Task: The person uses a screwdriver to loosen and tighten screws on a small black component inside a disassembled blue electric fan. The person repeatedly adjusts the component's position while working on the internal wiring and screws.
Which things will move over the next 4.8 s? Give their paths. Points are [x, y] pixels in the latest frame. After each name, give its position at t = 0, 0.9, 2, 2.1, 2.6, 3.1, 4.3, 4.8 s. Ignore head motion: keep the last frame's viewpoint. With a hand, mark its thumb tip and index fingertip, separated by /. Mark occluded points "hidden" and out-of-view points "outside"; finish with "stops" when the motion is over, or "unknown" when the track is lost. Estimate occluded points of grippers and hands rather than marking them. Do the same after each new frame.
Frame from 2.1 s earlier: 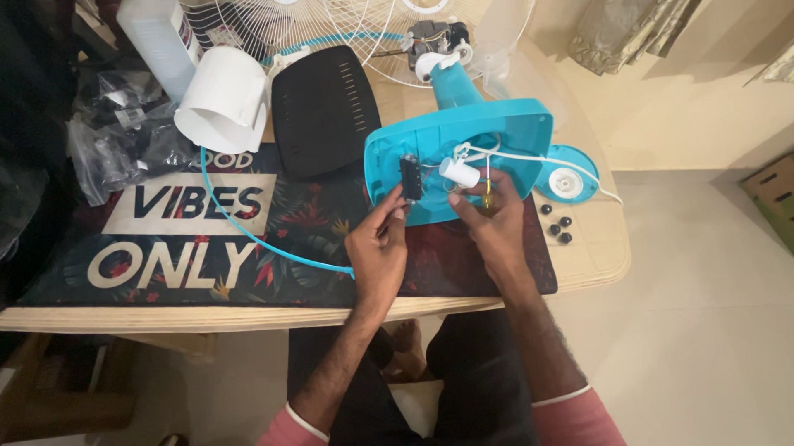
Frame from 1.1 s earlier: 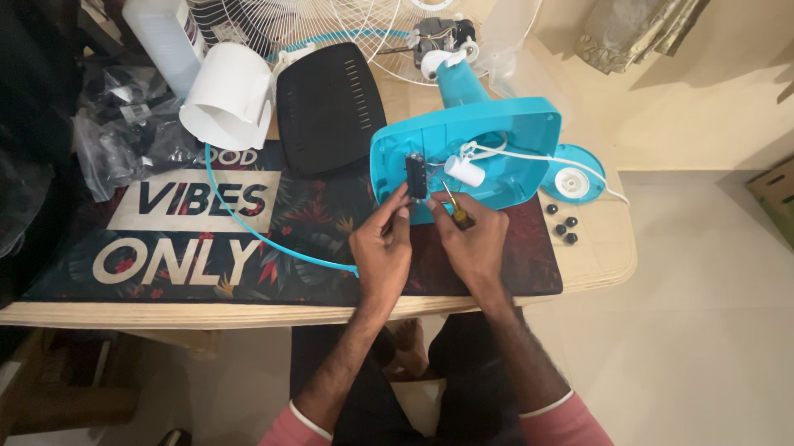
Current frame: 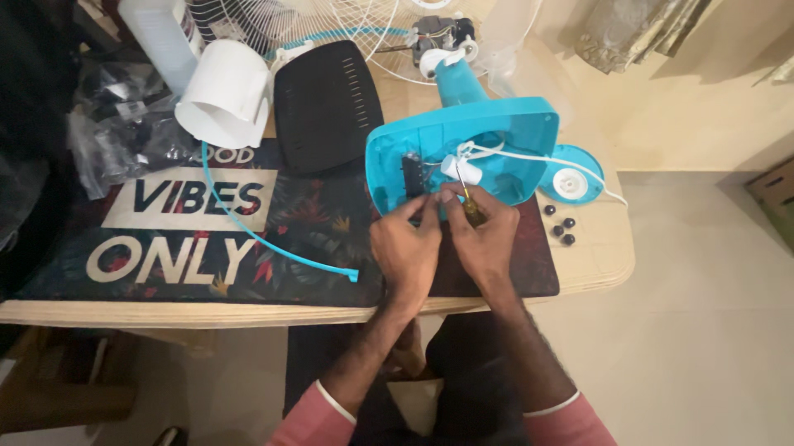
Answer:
yellow-handled screwdriver: [468, 201] [455, 195] [478, 208] [484, 214] [515, 219] [472, 202] [476, 208] [460, 198]
left hand: [434, 197]/[428, 194] [431, 199]/[428, 197] [454, 224]/[448, 223] [454, 224]/[447, 225] [458, 220]/[458, 210] [442, 223]/[437, 220] [439, 212]/[435, 208] [434, 205]/[434, 205]
right hand: [449, 193]/[450, 185] [439, 195]/[436, 186] [452, 213]/[447, 204] [456, 218]/[452, 210] [484, 226]/[485, 215] [450, 201]/[441, 184] [448, 209]/[441, 204] [440, 197]/[440, 193]

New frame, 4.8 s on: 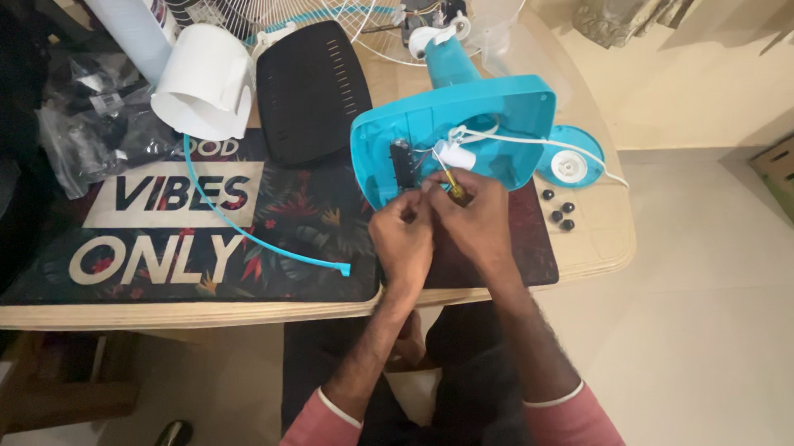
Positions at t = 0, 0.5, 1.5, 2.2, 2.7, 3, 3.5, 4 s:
yellow-handled screwdriver: [453, 185] [450, 183] [442, 181] [442, 181] [452, 191] [437, 194] [458, 196] [456, 192]
right hand: [431, 184]/[431, 180] [429, 183]/[432, 178] [424, 179]/[423, 184] [425, 179]/[422, 187] [436, 184]/[437, 180] [443, 191]/[448, 193] [433, 190]/[425, 173] [437, 187]/[439, 173]

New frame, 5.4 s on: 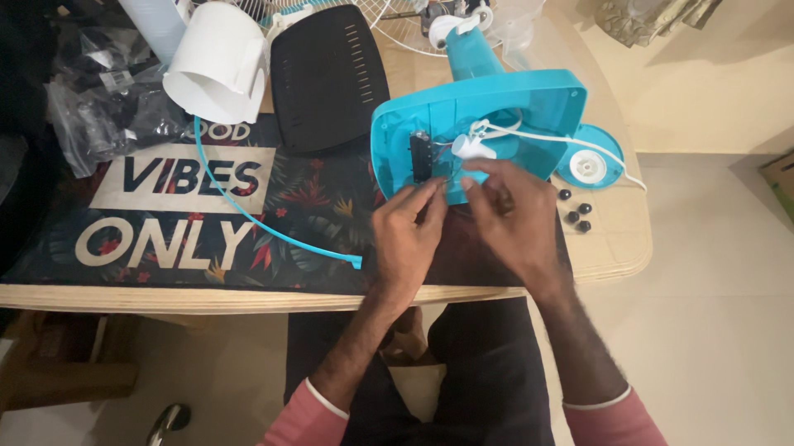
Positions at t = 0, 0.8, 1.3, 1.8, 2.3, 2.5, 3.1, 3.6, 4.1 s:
yellow-handled screwdriver: [494, 195] [470, 193] [474, 197] [469, 203] [471, 205] stops
left hand: [443, 191]/[443, 176] [440, 191]/[439, 179] [438, 185]/[440, 180] [437, 185]/[440, 185] [439, 181]/[443, 187] stops
right hand: [471, 177]/[472, 166] [449, 175]/[463, 172] [452, 177]/[457, 163] [448, 197]/[450, 181] [451, 195]/[451, 180] [452, 194]/[452, 180] [451, 194]/[453, 181] [450, 191]/[453, 180] [450, 184]/[449, 163]

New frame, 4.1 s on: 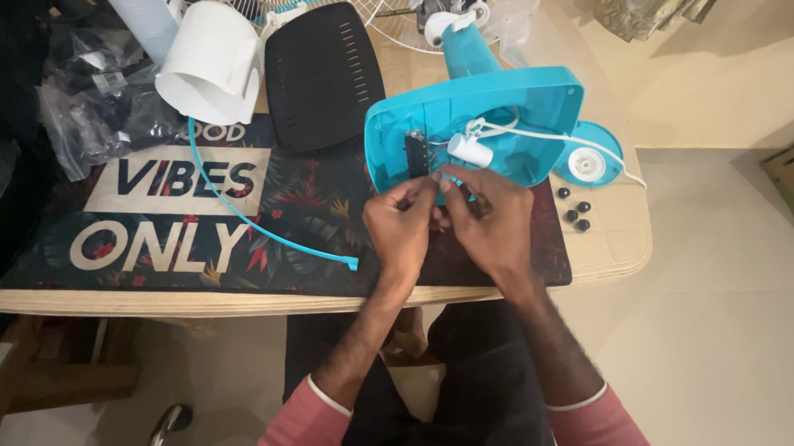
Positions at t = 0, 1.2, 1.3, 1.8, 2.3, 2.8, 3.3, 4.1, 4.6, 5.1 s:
yellow-handled screwdriver: [474, 201] [468, 189] [472, 187] [472, 192] [478, 190] [486, 197] [459, 186] [449, 186] [465, 180] [466, 181]
left hand: [433, 174]/[441, 177] [433, 176]/[434, 176] [432, 176]/[433, 178] [432, 178]/[433, 174] [434, 181]/[429, 173] [434, 190]/[432, 174] [437, 184]/[430, 174] [436, 189]/[429, 179] stops
right hand: [447, 182]/[446, 161] [443, 179]/[432, 165] [444, 179]/[434, 168] [441, 179]/[435, 172] [444, 178]/[437, 169] [435, 194]/[434, 174] [446, 172]/[443, 156] [441, 177]/[438, 160] stops

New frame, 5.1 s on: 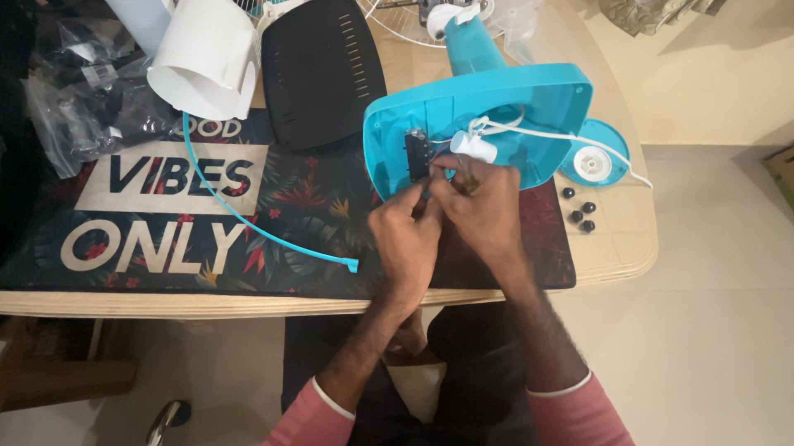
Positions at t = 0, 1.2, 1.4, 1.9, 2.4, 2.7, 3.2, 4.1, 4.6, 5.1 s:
yellow-handled screwdriver: [469, 181] [478, 201] [482, 206] [465, 211] [470, 214] [482, 198] [465, 185] [430, 158] [425, 158] [422, 156]
left hand: [437, 192]/[429, 172] [438, 187]/[431, 176] [435, 192]/[431, 183] [415, 177]/[406, 157] [406, 178]/[398, 155] [416, 160]/[409, 129] [413, 156]/[411, 130] [412, 146]/[422, 121] stops
right hand: [439, 174]/[440, 161] [449, 177]/[454, 174] [458, 182]/[462, 179] [435, 185]/[441, 173] [445, 187]/[459, 180] [472, 190]/[467, 190] [461, 185]/[453, 170] [429, 164]/[435, 157] [425, 169]/[432, 157] [423, 163]/[428, 160]

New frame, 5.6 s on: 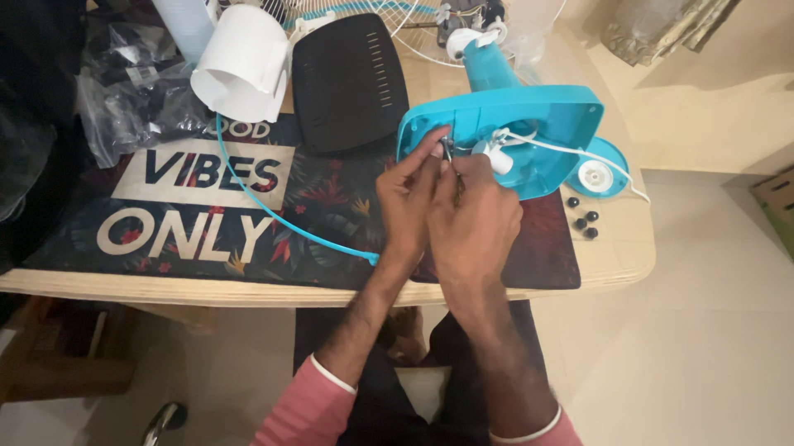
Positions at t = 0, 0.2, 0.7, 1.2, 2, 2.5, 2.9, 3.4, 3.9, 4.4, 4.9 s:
yellow-handled screwdriver: [455, 177] [451, 168] [449, 154] [450, 156] [462, 182] [451, 173] [455, 184] [454, 171] [452, 166] [450, 192] [451, 170]
left hand: [439, 152]/[446, 132] [439, 152]/[448, 133] [441, 151]/[450, 132] [439, 151]/[448, 132] [441, 154]/[450, 133] [442, 155]/[449, 130] [432, 166]/[450, 129] [432, 162]/[445, 136] [433, 164]/[444, 135] [428, 173]/[447, 134] [427, 170]/[447, 136]
right hand: [446, 163]/[455, 166] [446, 160]/[453, 168] [454, 161]/[451, 170] [449, 161]/[450, 169] [451, 167]/[456, 168] [453, 172]/[443, 177] [460, 170]/[443, 168] [451, 172]/[445, 163] [454, 180]/[456, 157] [449, 182]/[437, 178] [449, 174]/[443, 163]

